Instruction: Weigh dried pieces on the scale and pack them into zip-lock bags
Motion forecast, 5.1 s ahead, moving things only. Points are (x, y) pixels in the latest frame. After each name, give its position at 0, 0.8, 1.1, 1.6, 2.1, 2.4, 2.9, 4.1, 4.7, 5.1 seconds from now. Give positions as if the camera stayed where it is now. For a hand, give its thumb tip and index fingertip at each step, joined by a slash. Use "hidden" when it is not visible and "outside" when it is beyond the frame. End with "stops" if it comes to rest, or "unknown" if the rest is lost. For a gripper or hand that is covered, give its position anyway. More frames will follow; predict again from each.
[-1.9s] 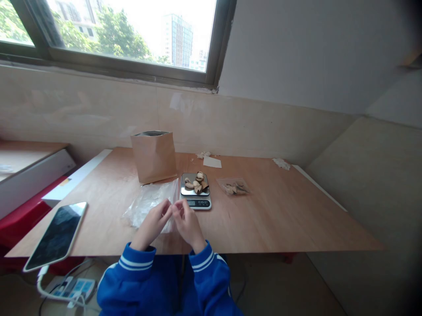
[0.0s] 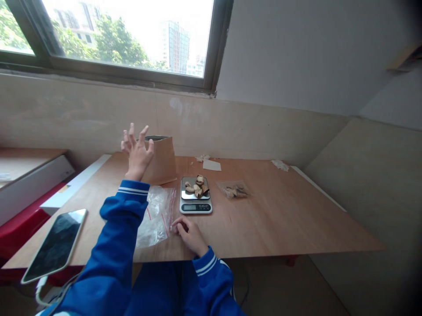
brown paper pouch: (160, 161) (161, 185) stops
dark-rimmed dried slice: hidden hidden hidden hidden (179, 202) (208, 206) hidden (221, 197) stops
left hand: (152, 143)/(150, 132) (151, 193)/(152, 186) (152, 197)/(155, 191) (154, 199)/(157, 193) (157, 199)/(159, 193) (154, 199)/(156, 193) (150, 200)/(151, 195) (150, 198)/(151, 194) (152, 200)/(155, 195) (152, 201)/(155, 196)
right hand: (178, 224)/(172, 227) (164, 209)/(154, 200) (164, 196)/(158, 191) (168, 200)/(160, 197) (185, 201)/(183, 198) (212, 199)/(210, 198) (209, 187)/(205, 189) (154, 215)/(151, 212) (157, 191)/(149, 187) (162, 198)/(155, 189)

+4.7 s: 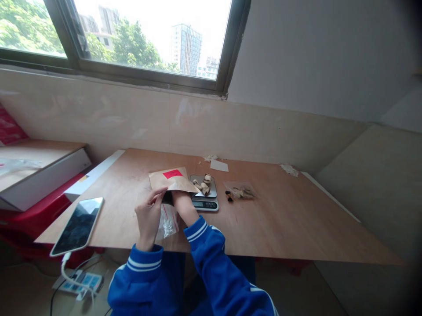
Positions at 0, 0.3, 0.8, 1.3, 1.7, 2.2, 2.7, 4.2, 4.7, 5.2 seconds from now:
brown paper pouch: (171, 182) (174, 182) (175, 184) (176, 183) (174, 165) (170, 159) stops
left hand: (164, 193)/(166, 188) (164, 193)/(167, 189) (165, 194)/(167, 189) (166, 191)/(167, 187) (158, 159)/(154, 154) (160, 166)/(150, 160) (166, 188)/(163, 185) (178, 212)/(179, 206) (166, 155)/(161, 142) (197, 192)/(202, 184)
right hand: (168, 186)/(160, 181) (171, 192)/(165, 184) (175, 198)/(162, 193) (192, 207)/(187, 209) (217, 188)/(219, 184) (216, 184)/(217, 176) (214, 180)/(215, 170) (225, 197)/(223, 193) stops

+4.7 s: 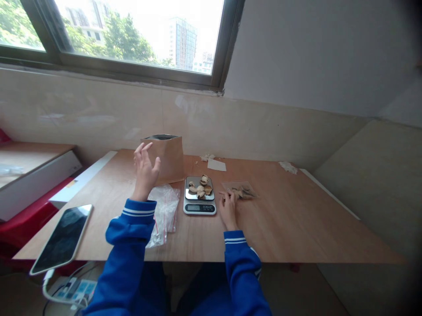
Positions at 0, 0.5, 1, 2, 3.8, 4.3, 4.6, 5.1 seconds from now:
clear zip-lock bag: hidden hidden hidden (148, 210) (148, 210) (155, 206) (172, 198) (187, 182)
left hand: (158, 158)/(152, 144) (193, 195)/(199, 186) (181, 189)/(180, 187) (178, 200)/(180, 194) (172, 216)/(163, 228) (162, 211)/(155, 213) (170, 202)/(166, 203) (178, 203)/(184, 196)
right hand: (223, 198)/(219, 194) (223, 199)/(220, 193) (221, 188)/(222, 186) (220, 192)/(213, 188) (226, 205)/(224, 197) (225, 204)/(227, 195) (192, 208)/(190, 200) (185, 194)/(185, 192)

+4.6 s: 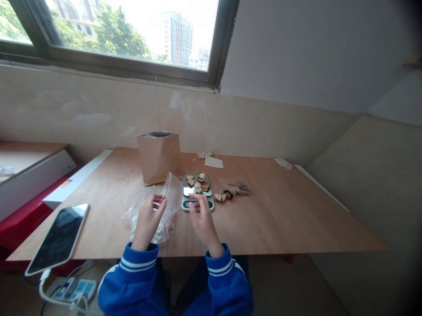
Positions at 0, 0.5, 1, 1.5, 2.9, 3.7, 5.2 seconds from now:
clear zip-lock bag: (170, 195) (184, 179) (171, 184) (164, 185) (174, 193) (178, 196) (172, 195)
portion of dried slices: (199, 183) (199, 183) (199, 183) (199, 183) (199, 184) hidden (170, 197)
left hand: (167, 199)/(164, 200) (176, 200)/(182, 192) (174, 198)/(174, 205) (162, 188)/(159, 200) (173, 193)/(172, 201) (166, 190)/(174, 190) (158, 193)/(161, 200)
right hand: (190, 204)/(188, 197) (183, 191)/(182, 188) (186, 194)/(178, 191) (201, 192)/(199, 184) (202, 185)/(202, 184) (202, 190)/(202, 185) (191, 186)/(186, 181)

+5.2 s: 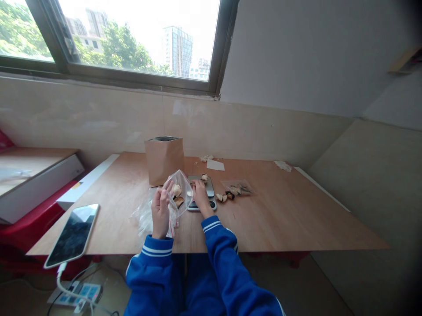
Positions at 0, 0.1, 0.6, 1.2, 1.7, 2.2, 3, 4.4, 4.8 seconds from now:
clear zip-lock bag: (178, 193) (178, 192) (179, 194) (181, 193) (182, 195) (180, 192) (191, 208) (191, 206) (192, 202)
portion of dried slices: (177, 194) (176, 195) (179, 196) (180, 194) (179, 199) (179, 197) (191, 212) (193, 211) (197, 206)
left hand: (166, 192)/(168, 198) (166, 191)/(170, 196) (173, 189)/(173, 196) (171, 189)/(173, 195) (170, 189)/(173, 195) (171, 190)/(177, 192) (176, 191)/(178, 191) (169, 191)/(169, 193) (172, 191)/(171, 193)
right hand: (195, 187)/(190, 183) (196, 185)/(193, 180) (185, 175)/(187, 168) (203, 184)/(202, 178) (199, 177)/(193, 175) (180, 212)/(185, 191) (208, 192)/(194, 197) (212, 194)/(210, 197) (218, 191)/(211, 192)

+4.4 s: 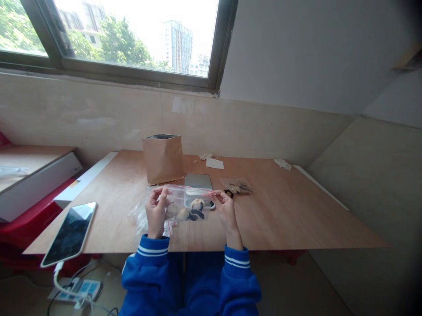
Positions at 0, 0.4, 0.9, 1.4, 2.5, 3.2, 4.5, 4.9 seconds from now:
clear zip-lock bag: (189, 205) (190, 201) (192, 200) (191, 207) (193, 210) (192, 207) (193, 216) (197, 217)
portion of dried slices: (191, 210) (195, 205) (196, 203) (191, 211) (195, 214) (195, 212) (196, 224) (197, 225)
left hand: (167, 189)/(167, 192) (169, 190)/(169, 191) (174, 192)/(174, 192) (187, 201)/(190, 198) (189, 199)/(190, 199) (182, 195)/(183, 197) (181, 200)/(180, 203) (185, 202)/(184, 206)
right hand: (210, 193)/(208, 195) (216, 190)/(209, 190) (216, 190)/(215, 183) (191, 198)/(190, 201) (196, 198)/(193, 205) (205, 201)/(203, 204) (211, 210)/(211, 210) (213, 212)/(212, 213)

